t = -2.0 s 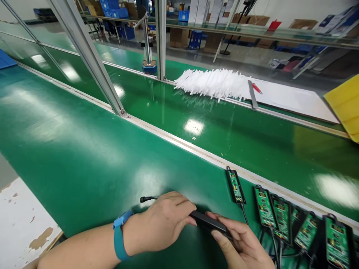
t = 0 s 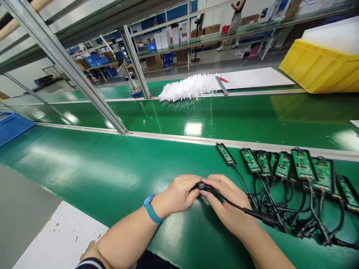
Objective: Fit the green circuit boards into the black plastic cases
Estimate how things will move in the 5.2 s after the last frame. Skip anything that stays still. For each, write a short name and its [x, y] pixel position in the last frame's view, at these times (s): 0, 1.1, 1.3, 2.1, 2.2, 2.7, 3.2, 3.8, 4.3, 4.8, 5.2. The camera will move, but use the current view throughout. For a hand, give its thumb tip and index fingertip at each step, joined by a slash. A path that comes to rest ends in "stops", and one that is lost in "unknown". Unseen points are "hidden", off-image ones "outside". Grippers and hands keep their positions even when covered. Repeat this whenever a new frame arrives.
black cased unit with cables: [203, 187] [203, 182] [204, 180] [208, 197] [216, 207] hidden hidden hidden hidden hidden hidden
green circuit board in black half-case with cable: [225, 155] [225, 155] [225, 155] [225, 155] [225, 155] [225, 155] [219, 155] [198, 163] [199, 168] [194, 162] [196, 164]
black plastic case cover: hidden hidden hidden hidden hidden hidden hidden outside outside [333, 228] [217, 174]
left hand: [200, 189]/[210, 184] [204, 188]/[208, 182] [204, 186]/[204, 186] [208, 195]/[201, 200] [214, 207]/[207, 208] [225, 196]/[229, 179] [241, 181]/[238, 169] [197, 179]/[196, 179] [193, 180]/[191, 173] [192, 169]/[190, 169] [193, 173]/[193, 170]
right hand: [206, 191]/[202, 181] [212, 186]/[211, 180] [214, 181]/[215, 177] [215, 194]/[219, 195] [228, 210]/[227, 208] unknown

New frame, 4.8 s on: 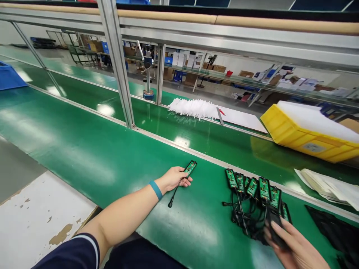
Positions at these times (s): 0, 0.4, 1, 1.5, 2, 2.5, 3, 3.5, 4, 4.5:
green circuit board in black half-case with cable: [190, 169] [191, 171] [194, 171] [194, 172] [191, 174] [196, 181] [196, 180] [197, 182] [195, 183] [198, 183]
black plastic case cover: [275, 228] [210, 181] [205, 186] [204, 187] [199, 186] [201, 183] [201, 182] [203, 183] [198, 183] [199, 183]
left hand: [191, 173]/[188, 174] [192, 177]/[191, 174] [192, 173]/[194, 173] [196, 178]/[196, 176] [192, 170]/[193, 174] [195, 185]/[201, 178] [194, 183]/[199, 176] [193, 184]/[201, 178] [194, 182]/[195, 182] [191, 180]/[193, 180]
right hand: [270, 224]/[269, 216] [210, 179]/[213, 169] [205, 180]/[206, 174] [208, 180]/[207, 176] [209, 179]/[207, 179] [207, 182]/[205, 180] [209, 182]/[207, 180] [212, 180]/[208, 180] [208, 182]/[206, 179] [204, 183]/[203, 178]

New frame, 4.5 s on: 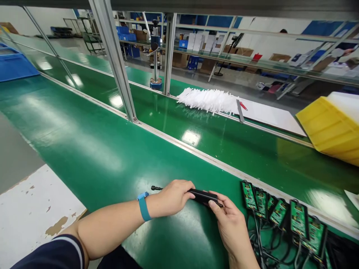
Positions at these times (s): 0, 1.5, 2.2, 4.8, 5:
green circuit board in black half-case with cable: [203, 196] [223, 213] [236, 221] hidden hidden
black plastic case cover: [203, 199] [224, 211] [237, 219] hidden hidden
green circuit board in black half-case with cable: [248, 195] [248, 195] [248, 195] [190, 167] [192, 172]
black plastic case cover: hidden hidden hidden [250, 207] [221, 199]
left hand: [193, 194]/[196, 195] [206, 207]/[204, 211] [206, 213]/[204, 213] [189, 171]/[187, 172] [192, 175]/[188, 175]
right hand: [211, 200]/[210, 192] [221, 196]/[212, 202] [212, 199]/[209, 200] [254, 209]/[250, 197] [221, 201]/[219, 193]

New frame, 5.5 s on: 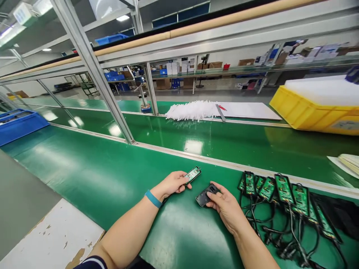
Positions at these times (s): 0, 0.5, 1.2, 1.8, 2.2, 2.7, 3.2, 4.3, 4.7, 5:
green circuit board in black half-case with cable: [191, 176] [194, 176] [191, 171] [203, 187] [204, 189] [205, 188] [206, 188] [204, 190] stops
left hand: [191, 178]/[192, 178] [193, 183]/[196, 178] [193, 179]/[193, 175] [200, 193]/[205, 185] [199, 194]/[206, 185] [198, 194]/[206, 185] [196, 193]/[206, 186] [196, 191]/[199, 191] [196, 192]/[199, 192] [197, 190]/[197, 193]
right hand: [207, 190]/[211, 181] [208, 189]/[208, 185] [210, 189]/[210, 183] [215, 187]/[211, 188] [217, 189]/[214, 188] [217, 190]/[215, 189] [219, 187]/[215, 189] [211, 193]/[208, 187] [212, 194]/[211, 188] [213, 188]/[211, 184]

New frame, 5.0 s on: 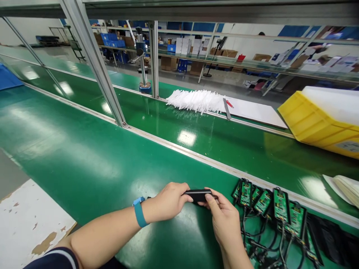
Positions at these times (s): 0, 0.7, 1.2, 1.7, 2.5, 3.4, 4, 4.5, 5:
green circuit board in black half-case with cable: [197, 194] [204, 210] [205, 206] [214, 217] outside outside stops
black plastic case cover: [197, 197] [205, 209] [206, 204] [215, 216] outside outside stops
green circuit board in black half-case with cable: [245, 193] [245, 193] [245, 193] [245, 193] [247, 193] [184, 173] stops
black plastic case cover: hidden hidden hidden hidden hidden [353, 254] outside outside outside
left hand: [190, 195]/[189, 198] [195, 195]/[200, 210] [198, 204]/[195, 207] [200, 209]/[196, 210] [266, 225]/[261, 204] [190, 184]/[187, 182] [184, 180]/[184, 179] [183, 182]/[184, 179] [187, 187]/[187, 180]
right hand: [208, 195]/[206, 188] [210, 193]/[205, 204] [206, 197]/[205, 206] [200, 201]/[205, 203] outside [350, 248]/[351, 257] [347, 261]/outside outside outside/[333, 257]

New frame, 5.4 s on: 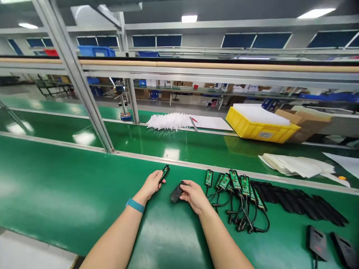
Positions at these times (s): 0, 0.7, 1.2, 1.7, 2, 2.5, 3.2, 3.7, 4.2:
green circuit board in black half-case with cable: [164, 173] [182, 185] [183, 186] [182, 188] [179, 187] [181, 182] [187, 189] [189, 185] [185, 185]
black plastic case cover: [178, 192] [182, 188] [182, 189] [181, 190] [179, 190] [181, 185] [186, 189] [187, 185] [184, 184]
left hand: [164, 173]/[167, 173] [178, 191]/[181, 183] [177, 192]/[181, 184] [180, 194]/[182, 185] [176, 189]/[178, 190] [176, 184]/[178, 186] [186, 196]/[187, 203] [187, 194]/[187, 202] [179, 187]/[179, 197]
right hand: [181, 186]/[183, 183] [189, 185]/[187, 181] [192, 180]/[187, 182] [187, 184]/[186, 184] [186, 185]/[184, 182] [186, 181]/[184, 178] [185, 183]/[188, 193] [183, 186]/[185, 194] [186, 181]/[183, 193]

